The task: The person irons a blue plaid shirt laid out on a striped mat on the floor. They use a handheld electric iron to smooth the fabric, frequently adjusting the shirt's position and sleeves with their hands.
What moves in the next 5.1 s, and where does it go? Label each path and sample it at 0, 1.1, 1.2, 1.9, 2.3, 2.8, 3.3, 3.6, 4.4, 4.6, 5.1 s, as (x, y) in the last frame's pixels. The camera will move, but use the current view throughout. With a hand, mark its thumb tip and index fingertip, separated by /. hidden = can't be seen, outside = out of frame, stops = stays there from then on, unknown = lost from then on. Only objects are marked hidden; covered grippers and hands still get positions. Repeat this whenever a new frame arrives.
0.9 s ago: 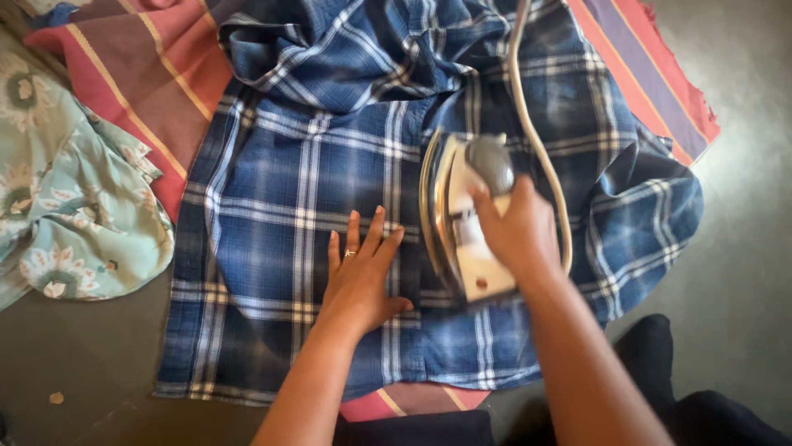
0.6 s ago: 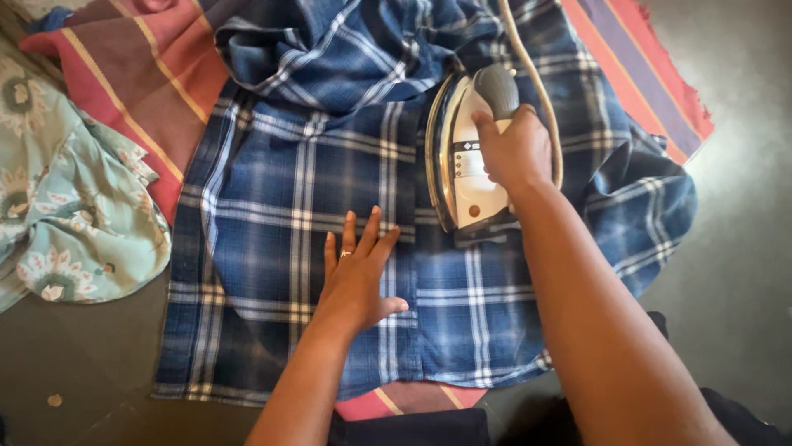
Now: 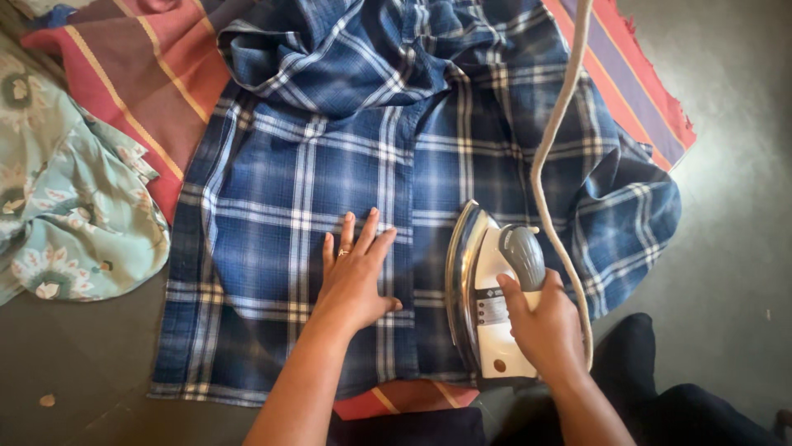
white and gray electric iron: (499, 297) (470, 295) (470, 302) (470, 326) (462, 236) (463, 214) (467, 303) (467, 299) (479, 183) (493, 201) (484, 298)
left hand: (397, 311)/(391, 232) (392, 310)/(390, 229) (392, 311)/(390, 230) (391, 310)/(388, 230) (387, 311)/(386, 231) (385, 313)/(387, 232) (387, 312)/(386, 230) (388, 313)/(386, 230) (384, 311)/(385, 228) (383, 311)/(386, 229) (368, 267)/(368, 215)
right hand: (503, 281)/(526, 290) (470, 286)/(500, 274) (469, 286)/(507, 269) (465, 319)/(503, 306) (461, 213)/(506, 199) (463, 189)/(497, 182) (467, 294)/(494, 272) (469, 285)/(499, 265) (480, 156)/(509, 160) (497, 174)/(522, 183) (481, 282)/(508, 269)

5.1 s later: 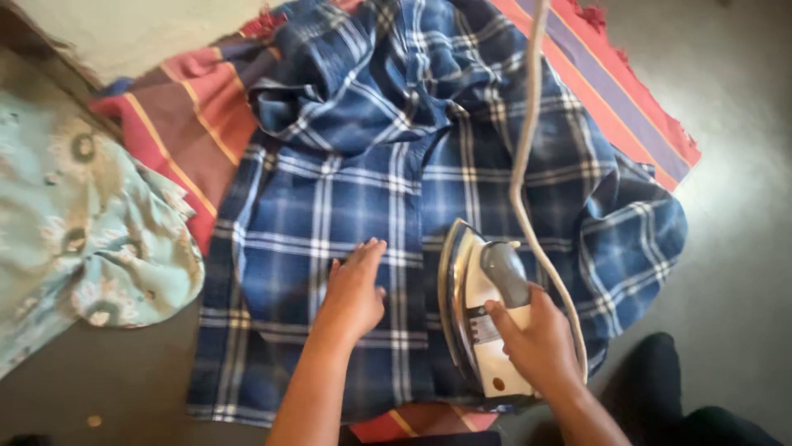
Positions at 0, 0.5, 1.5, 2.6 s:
white and gray electric iron: (491, 313) (354, 262) (341, 297) (324, 287)
left hand: (383, 287)/(380, 240) (325, 234)/(317, 237) (362, 311)/(337, 265) (351, 276)/(308, 268)
right hand: (487, 297)/(514, 285) (341, 258)/(379, 211) (429, 291)/(438, 262) (427, 289)/(436, 259)

